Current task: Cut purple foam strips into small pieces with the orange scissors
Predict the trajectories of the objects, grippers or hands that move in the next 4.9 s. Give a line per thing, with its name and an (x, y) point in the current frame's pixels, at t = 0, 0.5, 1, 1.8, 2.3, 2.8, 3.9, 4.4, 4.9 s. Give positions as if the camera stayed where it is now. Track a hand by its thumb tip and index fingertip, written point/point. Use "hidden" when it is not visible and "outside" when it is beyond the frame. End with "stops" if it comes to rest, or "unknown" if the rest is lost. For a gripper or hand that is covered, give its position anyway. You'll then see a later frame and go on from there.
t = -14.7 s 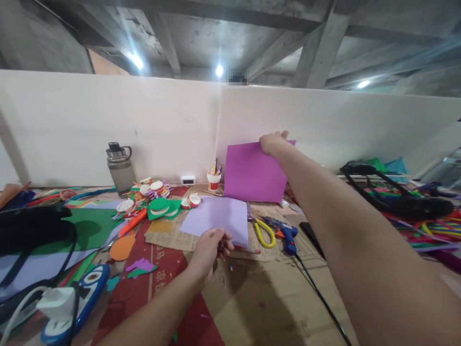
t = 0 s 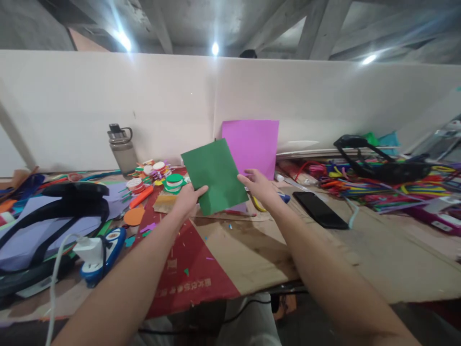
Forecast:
green sheet: (215, 177) (210, 186) (191, 159) (192, 161) (188, 160) (165, 136) (196, 179) (269, 216) (292, 273)
lavender sheet: (238, 207) (238, 207) (218, 192) (239, 163) (250, 156) (223, 173) (199, 222) (204, 210) (204, 210)
left hand: (211, 186)/(209, 182) (188, 177)/(188, 175) (174, 177)/(170, 174) (177, 181)/(174, 177) (171, 179)/(168, 177) (152, 167)/(149, 166) (183, 176)/(177, 176) (237, 210)/(237, 197) (252, 249)/(261, 236)
right hand: (238, 175)/(241, 171) (239, 179)/(236, 180) (237, 190)/(241, 188) (261, 171)/(258, 171) (273, 167)/(272, 163) (250, 178)/(250, 176) (223, 204)/(225, 201) unknown

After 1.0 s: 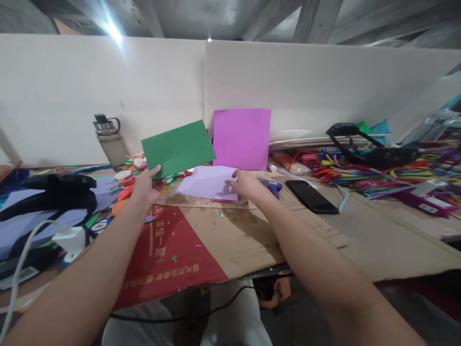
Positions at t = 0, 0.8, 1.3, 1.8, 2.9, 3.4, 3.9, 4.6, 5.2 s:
green sheet: (179, 149) (181, 151) (176, 150) (149, 124) (183, 168) (250, 196) (274, 253) (222, 265) (211, 245)
lavender sheet: (209, 183) (229, 153) (242, 146) (213, 166) (176, 209) (179, 197) stops
left hand: (161, 167)/(157, 164) (165, 171)/(161, 167) (158, 169)/(155, 167) (137, 157)/(134, 155) (170, 165)/(164, 165) (218, 192)/(221, 181) (235, 231)/(246, 219) (196, 231)/(221, 222) (196, 219)/(224, 209)
right hand: (228, 180)/(232, 178) (251, 159)/(248, 160) (263, 155)/(263, 152) (240, 167)/(241, 165) (212, 193)/(215, 190) unknown

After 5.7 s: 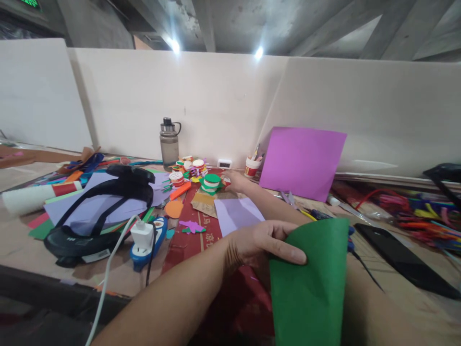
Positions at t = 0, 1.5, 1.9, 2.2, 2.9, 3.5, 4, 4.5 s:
green sheet: (310, 288) (343, 330) (348, 334) (350, 335) (339, 326) (338, 329) (337, 324) (317, 302)
purple foam scrap: (192, 226) (192, 228) (193, 227) (194, 230) (200, 208) (196, 219) (214, 191) hidden
left hand: (295, 260)/(322, 253) (328, 316)/(350, 311) (331, 321)/(349, 318) (336, 324)/(357, 323) (327, 306)/(344, 297) (325, 308)/(341, 300) (320, 301)/(333, 295) (311, 283)/(332, 275)
right hand: (225, 189)/(221, 175) (187, 228)/(195, 223) (194, 236)/(194, 221) (196, 239)/(197, 230) (195, 208)/(197, 207) (198, 225)/(194, 222) (213, 197)/(213, 194) (231, 175)/(231, 175)

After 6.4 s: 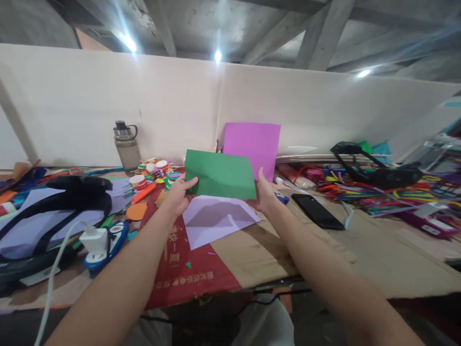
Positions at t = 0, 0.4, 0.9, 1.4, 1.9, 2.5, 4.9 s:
green sheet: (220, 175) (221, 189) (219, 187) (214, 189) (218, 199) (196, 172) (218, 185)
lavender sheet: (216, 220) (216, 220) (216, 220) (216, 220) (216, 220) (205, 224) (210, 238)
left hand: (201, 180)/(199, 172) (203, 184)/(204, 185) (203, 189)/(203, 187) (196, 184)/(195, 182) (204, 189)/(205, 190) (187, 176)/(188, 172) (214, 196)/(213, 189)

